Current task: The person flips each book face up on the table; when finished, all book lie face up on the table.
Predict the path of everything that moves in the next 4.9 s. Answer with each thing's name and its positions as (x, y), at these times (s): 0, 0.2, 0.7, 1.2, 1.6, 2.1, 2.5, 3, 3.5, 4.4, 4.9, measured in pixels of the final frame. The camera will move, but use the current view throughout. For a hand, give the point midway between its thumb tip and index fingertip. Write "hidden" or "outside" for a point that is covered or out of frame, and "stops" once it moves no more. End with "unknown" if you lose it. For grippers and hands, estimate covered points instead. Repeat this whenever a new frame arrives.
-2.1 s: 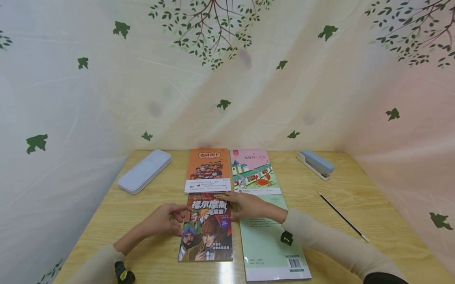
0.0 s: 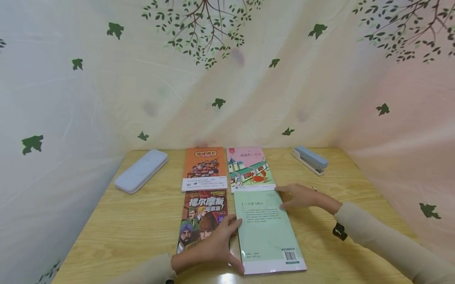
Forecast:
light green paperback book: (267, 229) (267, 229) (267, 229) (267, 229) (267, 229) (267, 228) (268, 228) (268, 224) (267, 222) (263, 219) (261, 217)
right hand: (277, 197) (278, 197) (278, 198) (278, 199) (278, 198) (279, 197) (281, 194) (282, 187) (279, 181) (268, 175) (265, 173)

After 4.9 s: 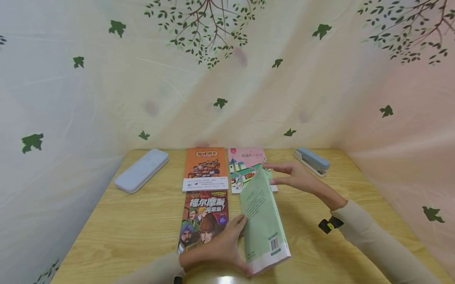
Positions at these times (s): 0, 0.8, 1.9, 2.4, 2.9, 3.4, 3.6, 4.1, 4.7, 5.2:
light green paperback book: (263, 219) (260, 218) (253, 218) (247, 218) (241, 219) (236, 222) (236, 223) (237, 226) (245, 229) (251, 230)
left hand: (250, 241) (253, 234) (252, 206) (244, 201) (234, 201) (222, 207) (219, 210) (215, 217) (218, 224) (225, 225)
right hand: (267, 174) (261, 173) (251, 180) (245, 187) (242, 194) (242, 200) (244, 202) (249, 204) (256, 206) (261, 206)

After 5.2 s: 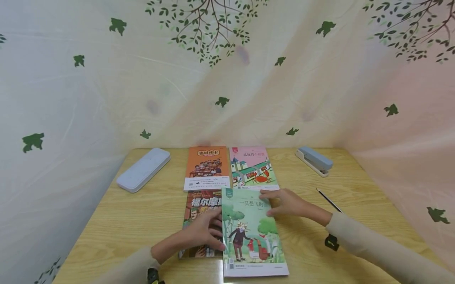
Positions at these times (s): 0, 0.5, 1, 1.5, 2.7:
light green paperback book: (252, 230) (259, 230) (265, 231) (266, 231) (268, 233)
left hand: (227, 225) (235, 228) stops
right hand: (263, 205) (268, 205) (272, 205) stops

